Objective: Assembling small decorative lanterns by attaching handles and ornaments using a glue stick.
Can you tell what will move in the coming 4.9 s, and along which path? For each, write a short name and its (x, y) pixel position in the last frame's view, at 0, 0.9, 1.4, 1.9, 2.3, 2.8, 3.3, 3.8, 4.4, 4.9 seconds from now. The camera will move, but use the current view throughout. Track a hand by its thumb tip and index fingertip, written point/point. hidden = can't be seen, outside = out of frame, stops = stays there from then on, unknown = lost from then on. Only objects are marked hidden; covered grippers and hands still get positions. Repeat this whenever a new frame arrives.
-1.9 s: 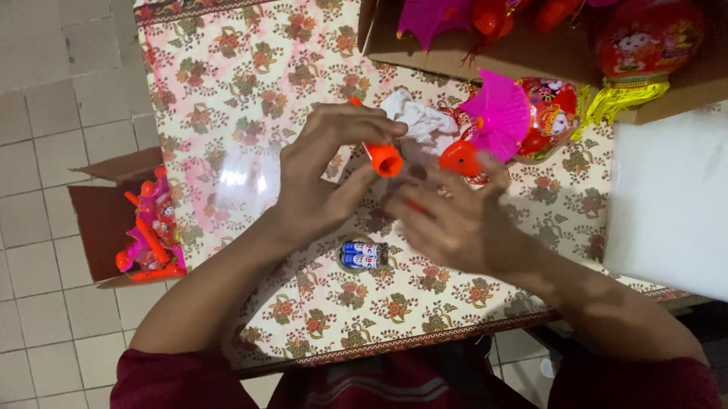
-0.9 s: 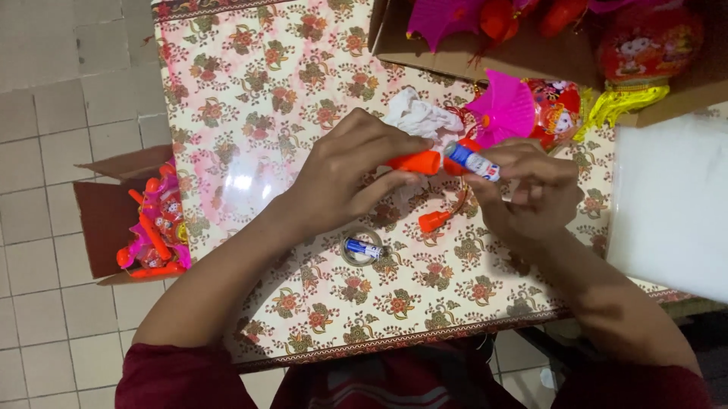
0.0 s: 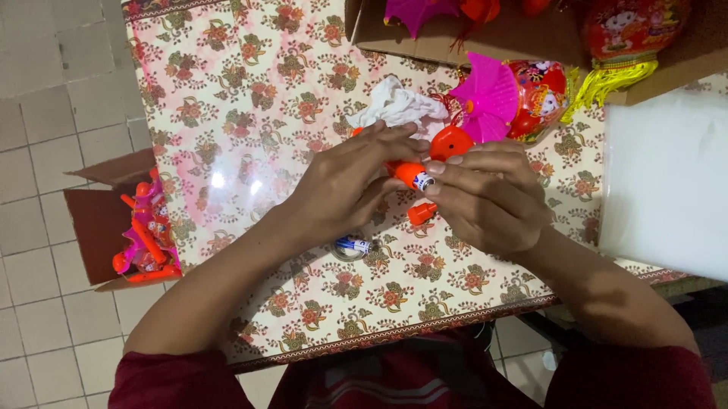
orange lantern handle tube: (392, 162) (367, 140) (378, 152) (362, 147) (369, 169) (382, 186) (381, 187) (384, 166) stops
orange handle cap: (422, 212) (422, 212) (422, 212) (422, 212) (419, 191) (421, 178) (424, 185) (432, 172) stops
blue and white AA battery: (353, 244) (349, 244) (440, 171) (384, 142) (394, 166) hidden hidden hidden hidden hidden
left hand: (410, 178)/(413, 160) (377, 144)/(377, 132) (397, 159)/(399, 141) (370, 168)/(387, 139) (399, 172)/(389, 165) (407, 193)/(416, 182) (406, 196)/(409, 182) (388, 175)/(401, 135) (390, 172)/(386, 156) (387, 155)/(383, 151)
right hand: (424, 187)/(430, 190) (382, 244)/(357, 236) (458, 191)/(463, 190) (423, 201)/(413, 172) (422, 204)/(415, 189) (421, 203)/(419, 178) (409, 205)/(423, 183) (418, 192)/(433, 161) (421, 185)/(429, 162) (418, 183)/(423, 158)

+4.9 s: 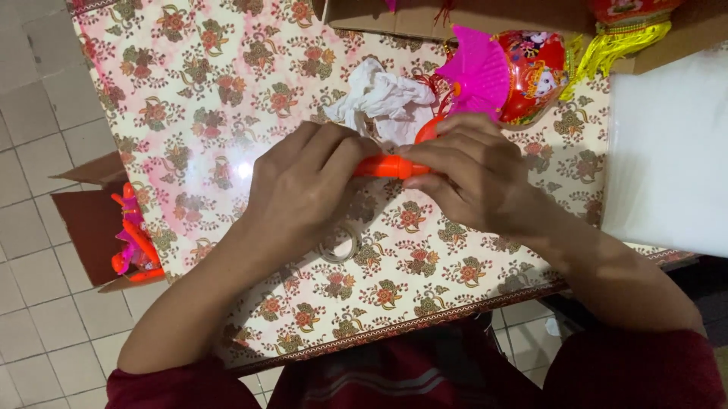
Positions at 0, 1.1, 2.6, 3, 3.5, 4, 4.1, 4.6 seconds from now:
orange lantern handle tube: (362, 167) (350, 114) (357, 153) (371, 170) (367, 181) (367, 177) stops
orange handle cap: (412, 168) (387, 86) (402, 143) (422, 165) (419, 177) (418, 172) (420, 175) (413, 173)
red lantern with pink roof and yellow tassel: (512, 75) (512, 74) (499, 66) (513, 73) stops
left hand: (367, 154)/(361, 151) (347, 133)/(357, 86) (371, 152)/(358, 136) (394, 171)/(389, 163) (390, 202)/(384, 165) (390, 197)/(381, 157) (397, 196)/(376, 167) (391, 193)/(389, 167)
right hand: (404, 181)/(407, 153) (525, 91)/(539, 0) (515, 100)/(515, 6) (408, 190)/(414, 147) (405, 187)/(414, 160) (403, 182)/(410, 152) (402, 189)/(415, 155) (403, 178)/(408, 158)

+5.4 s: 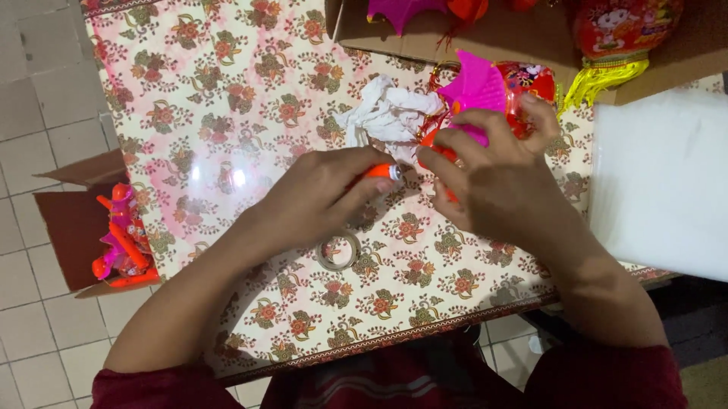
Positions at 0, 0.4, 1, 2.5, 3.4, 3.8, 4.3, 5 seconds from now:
orange lantern handle tube: (366, 174) (374, 194) (327, 197) (263, 152) (358, 175) (361, 191) (370, 199) (365, 191)
orange handle cap: (449, 195) (444, 225) (444, 225) hidden (447, 223) (427, 203) (418, 196) (424, 194)
blue and white AA battery: (392, 172) (412, 199) (342, 250) (342, 257) stops
left hand: (390, 182)/(390, 178) (393, 195)/(398, 195) (356, 208)/(348, 178) (279, 161)/(289, 118) (362, 188)/(377, 153) (368, 208)/(372, 179) (389, 214)/(393, 190) (373, 187)/(377, 180)
right hand: (433, 192)/(420, 155) (419, 195)/(427, 199) (368, 254)/(354, 255) (364, 258)/(341, 243) (474, 225)/(442, 210) (434, 210)/(427, 195) (420, 204)/(421, 175) (419, 205)/(424, 176)

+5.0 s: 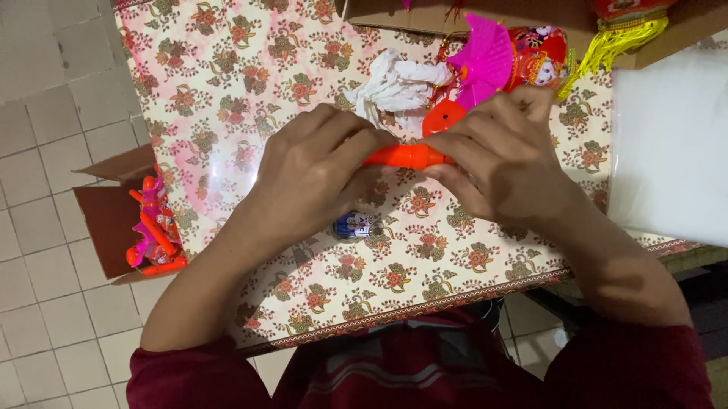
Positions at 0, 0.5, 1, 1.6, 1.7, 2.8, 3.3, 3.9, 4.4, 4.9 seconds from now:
orange lantern handle tube: (370, 156) (373, 154) (371, 155) (366, 160) (303, 138) (257, 101) (331, 96) (259, 59) (309, 75) (313, 71)
orange handle cap: (428, 157) (433, 151) (427, 157) (410, 165) (353, 174) (257, 111) (346, 85) (255, 36) (314, 49) (305, 41)
red lantern with pink roof and yellow tassel: (519, 60) (519, 60) (519, 60) (519, 60) (488, 93) (405, 152) (397, 149) (339, 117) (375, 135) (370, 134)
crumpled white cloth: (396, 85) (396, 85) (396, 85) (396, 85) (396, 85) (396, 85) (383, 77) (403, 79) (433, 109) (393, 140)
left hand: (378, 153)/(381, 143) (372, 154)/(364, 139) (385, 164)/(376, 137) (362, 160)/(375, 141) (278, 143)/(329, 134) (290, 125)/(267, 117) (374, 153)/(345, 102) (331, 103)/(265, 16) (360, 134)/(300, 39) (373, 122)/(340, 61)
right hand: (425, 171)/(429, 143) (428, 155)/(434, 139) (427, 158)/(436, 149) (427, 156)/(418, 148) (427, 84)/(409, 52) outside (401, 98)/(344, 71) (405, 94)/(399, 81) (450, 66)/(438, 91) (389, 145)/(386, 125)

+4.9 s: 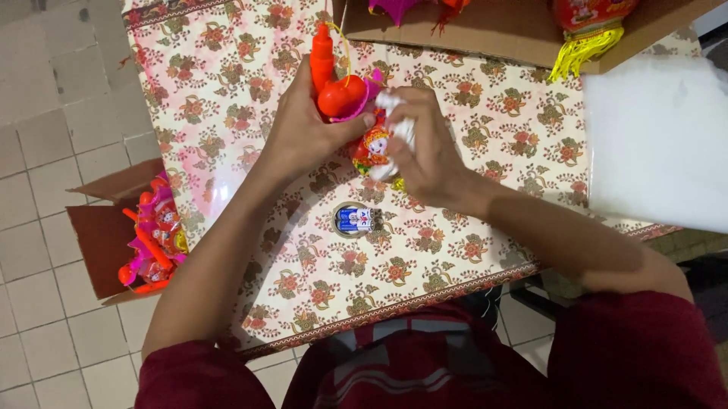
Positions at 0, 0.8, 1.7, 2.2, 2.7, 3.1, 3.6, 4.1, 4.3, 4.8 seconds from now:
orange lantern handle tube: (323, 74) (340, 95) (335, 79) (336, 86) (333, 83) (334, 81) (318, 74) (338, 79) stops
orange handle cap: (322, 41) (343, 73) (338, 47) (339, 49) (336, 44) (337, 41) (318, 33) (342, 35) (344, 40) (350, 43)
red lantern with pink roof and yellow tassel: (371, 136) (396, 131) (387, 119) (384, 122) (383, 119) (389, 119) (375, 119) (393, 112) (381, 124) (382, 129)
crumpled white cloth: (395, 136) (414, 95) (411, 100) (408, 110) (413, 98) (417, 81) (406, 92) (422, 70) (398, 102) (409, 96)
left hand: (378, 117)/(346, 66) (398, 135)/(347, 91) (392, 139)/(344, 88) (366, 110)/(352, 102) (366, 92)/(352, 89) (365, 93)/(358, 80) (346, 77)/(348, 76) (371, 112)/(364, 69) (369, 100)/(365, 91) (361, 93)/(360, 82)
right hand: (394, 136)/(389, 121) (418, 89)/(416, 77) (413, 100)/(407, 92) (396, 125)/(395, 81) (405, 106)/(403, 73) (426, 82)/(409, 79) (397, 116)/(398, 68) (430, 65)/(411, 77) (397, 131)/(385, 75) (411, 111)/(408, 79)

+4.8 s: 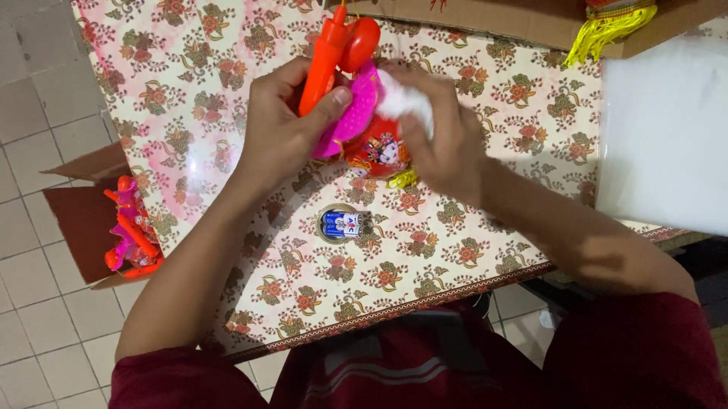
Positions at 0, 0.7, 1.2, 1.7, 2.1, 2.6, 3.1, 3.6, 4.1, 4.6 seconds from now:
orange lantern handle tube: (320, 77) (313, 76) (323, 79) (313, 74) (316, 78) (304, 68) (302, 69) (301, 69) (301, 68) (298, 60)
orange handle cap: (334, 30) (328, 30) (340, 28) (324, 26) (326, 27) (314, 22) (310, 24) stops
red lantern with pink roof and yellow tassel: (373, 131) (373, 128) (387, 114) (373, 115) (374, 121) (363, 118) (362, 114) (368, 101) (363, 103) (359, 114)
crumpled white cloth: (404, 102) (399, 90) (420, 63) (406, 90) (403, 90) (394, 95) (387, 106) (386, 118) (397, 112) (404, 97)
left hand: (348, 91)/(348, 76) (342, 89)/(342, 82) (351, 93)/(354, 76) (340, 82)/(338, 77) (344, 87)/(344, 77) (329, 74)/(337, 79) (329, 72)/(331, 77) (330, 71)/(328, 84) (327, 75)/(329, 73) (323, 72)/(326, 80)
right hand: (406, 116)/(404, 75) (414, 95)/(399, 83) (430, 54)/(416, 55) (413, 88)/(411, 70) (417, 88)/(410, 79) (405, 111)/(395, 65) (396, 132)/(377, 66) (400, 112)/(397, 76) (400, 111)/(397, 49) (411, 88)/(393, 65)

